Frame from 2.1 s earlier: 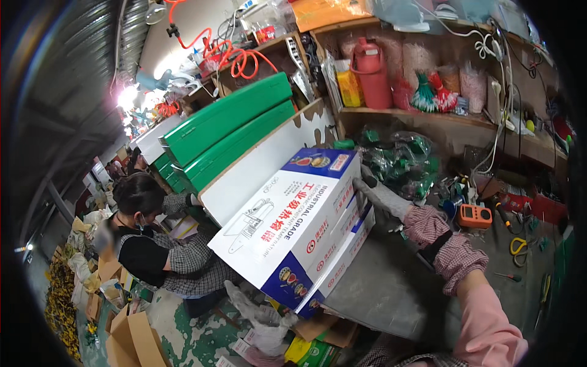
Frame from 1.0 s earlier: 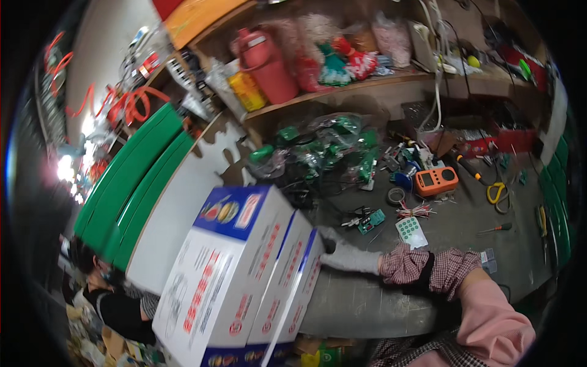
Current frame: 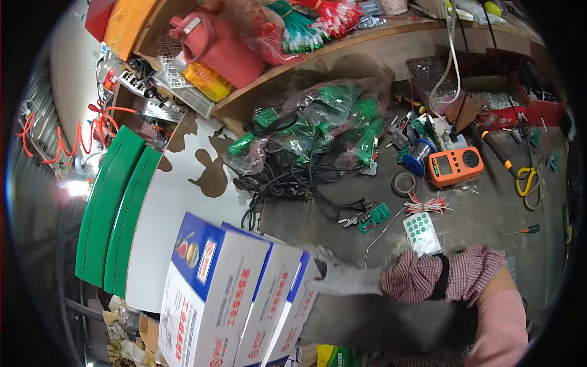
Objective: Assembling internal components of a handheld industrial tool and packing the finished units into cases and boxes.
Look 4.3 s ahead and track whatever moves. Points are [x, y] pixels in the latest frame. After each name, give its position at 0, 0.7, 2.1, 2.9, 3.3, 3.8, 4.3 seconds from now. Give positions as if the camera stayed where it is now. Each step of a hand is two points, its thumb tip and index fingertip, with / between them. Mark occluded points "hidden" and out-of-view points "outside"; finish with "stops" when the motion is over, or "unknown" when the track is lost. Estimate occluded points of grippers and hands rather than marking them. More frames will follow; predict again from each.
stack of three white and blue boxes: [237, 295] hidden [231, 263] stops
right hand: [303, 286]/[303, 250] [244, 240]/[246, 235] [311, 306]/[309, 292] unknown

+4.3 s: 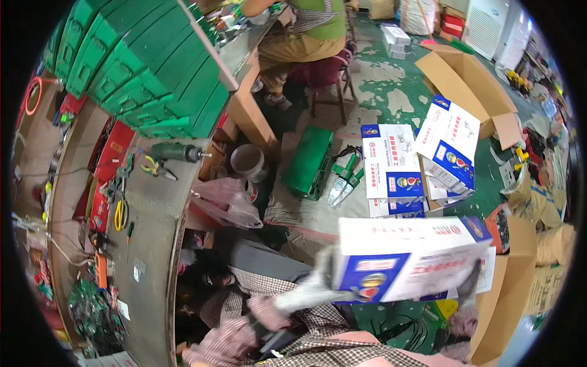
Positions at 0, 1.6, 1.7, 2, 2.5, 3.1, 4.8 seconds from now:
white and blue cardboard box: [411, 261] [164, 332] [164, 337] [159, 347] [149, 350] outside outside
left hand: [348, 295]/[332, 245] [127, 350]/[109, 351] [124, 352]/[109, 349] [118, 353]/[107, 350] [152, 358]/[120, 350] outside outside
right hand: [456, 232]/[455, 220] [119, 339]/[127, 336] [119, 340]/[127, 335] [121, 340]/[119, 330] [122, 341]/[118, 335] [127, 352]/[121, 350] [130, 357]/[125, 350]

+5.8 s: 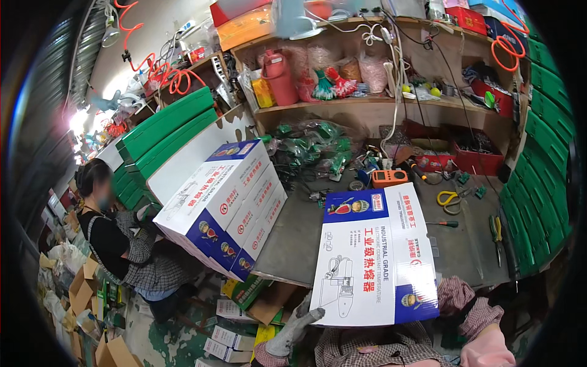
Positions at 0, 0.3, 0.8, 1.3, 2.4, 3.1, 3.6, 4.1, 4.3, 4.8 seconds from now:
white and blue cardboard box: [374, 257] [358, 245] [339, 209] [218, 166] stops
green metal tool case: hidden hidden [424, 274] [406, 232] [384, 245] stops
left hand: [322, 310]/[321, 293] [279, 302]/[281, 286] [239, 257]/[241, 210] [117, 179]/[108, 172] [342, 296]/[327, 249] [344, 285]/[336, 258] [345, 286]/[334, 265] [347, 291]/[336, 270] [347, 290]/[337, 269] [341, 307]/[338, 268]
right hand: [435, 283]/[426, 274] [398, 253]/[382, 246] [438, 226]/[412, 218] [443, 241]/[430, 234] [392, 294]/[379, 291] [378, 282]/[364, 297] [375, 290]/[367, 309] [377, 296]/[365, 301] [377, 297]/[367, 305] [373, 317]/[374, 303]

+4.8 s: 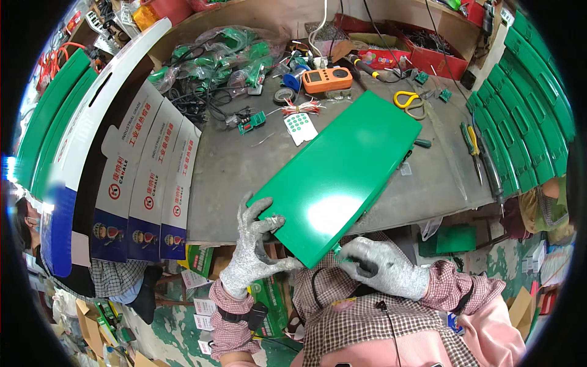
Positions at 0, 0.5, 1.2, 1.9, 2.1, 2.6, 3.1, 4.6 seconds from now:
green metal tool case: [336, 178] [337, 177] [212, 199] [211, 173] [215, 195] [199, 179] [232, 186] [232, 186]
green pipe welding tool: hidden hidden [225, 207] [213, 171] [227, 127] [314, 95] [395, 186] [402, 182]
clear plastic bag: hidden hidden [228, 199] [218, 151] [218, 123] [325, 93] [419, 187] [367, 196]
left hand: [301, 265]/[279, 220] [289, 247]/[247, 197] [179, 261]/[176, 259] [178, 254]/[174, 252] [177, 254]/[172, 252] [259, 225]/[257, 197] [347, 209]/[341, 168] [362, 195]/[352, 173]
right hand: [345, 272]/[341, 255] [405, 128]/[405, 118] [215, 145]/[210, 125] [203, 225]/[182, 226] [240, 72]/[236, 57] [394, 27]/[377, 29] [447, 156]/[443, 140] [452, 161]/[446, 150]

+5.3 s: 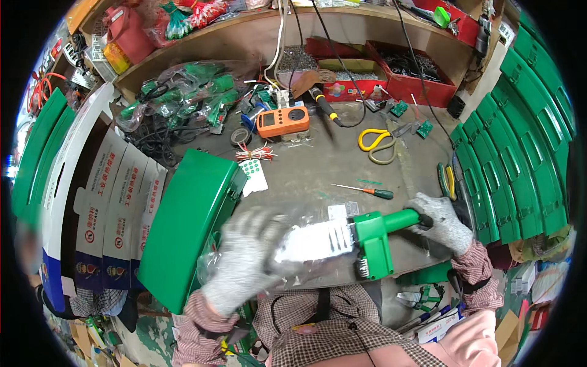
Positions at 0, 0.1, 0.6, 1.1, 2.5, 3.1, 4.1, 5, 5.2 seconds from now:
green pipe welding tool: [367, 240] [356, 247] [347, 252] [351, 252] [330, 247] [323, 243] [332, 238] [341, 234] [341, 234]
clear plastic bag: [271, 257] [265, 263] [252, 268] [265, 266] [250, 260] stops
black corded electric screwdriver: [463, 200] [463, 200] [463, 200] [463, 200] [452, 207] [458, 204] [428, 278] [427, 293] [423, 268]
left hand: [289, 253]/[278, 217] [317, 273]/[306, 226] [305, 272]/[296, 238] [311, 272]/[300, 235] [376, 243]/[382, 215] [379, 238]/[373, 224] [386, 231]/[383, 219] [389, 230]/[386, 219] [386, 227]/[386, 218]
right hand: [411, 228]/[409, 208] [396, 231]/[393, 213] [384, 240]/[383, 223] [385, 248]/[388, 228] [479, 169]/[445, 150] [477, 209]/[442, 182] [413, 316]/[375, 284] [394, 315]/[360, 290] [373, 282]/[361, 281]

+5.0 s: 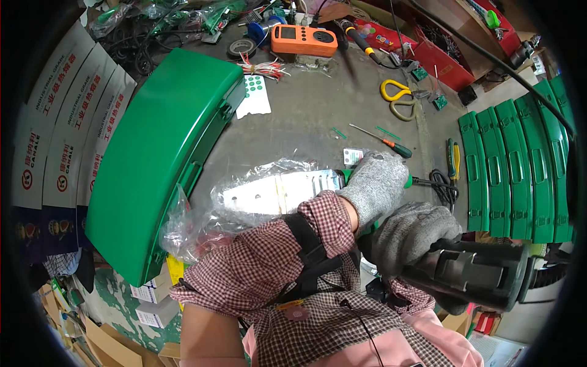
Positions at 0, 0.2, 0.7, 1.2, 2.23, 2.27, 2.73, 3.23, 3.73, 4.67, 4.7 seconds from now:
green pipe welding tool: [338, 186] [337, 186] [335, 189] [331, 189] [330, 186] [331, 186] [328, 188] [355, 213] [354, 213] [336, 208] [336, 208]
black corded electric screwdriver: [454, 266] [457, 238] [474, 252] [457, 258] [453, 268] [454, 264] [490, 210] [436, 176] [427, 176] [417, 180] [417, 180]
left hand: [394, 191]/[391, 179] [390, 186]/[390, 177] [386, 192]/[387, 179] [384, 190]/[387, 176] [382, 193]/[386, 177] [383, 194]/[387, 177] [382, 194]/[380, 172] [349, 204]/[344, 169] [351, 208]/[349, 178] [308, 225]/[308, 194] [308, 225]/[308, 195]
right hand: [447, 290]/[406, 259] [437, 251]/[417, 249] [466, 269]/[436, 238] [432, 247]/[414, 241] [438, 278]/[417, 252] [445, 280]/[420, 249] [523, 234]/[489, 167] [449, 202]/[404, 124] [450, 199]/[395, 145] [458, 164]/[448, 150] [458, 164]/[447, 150]

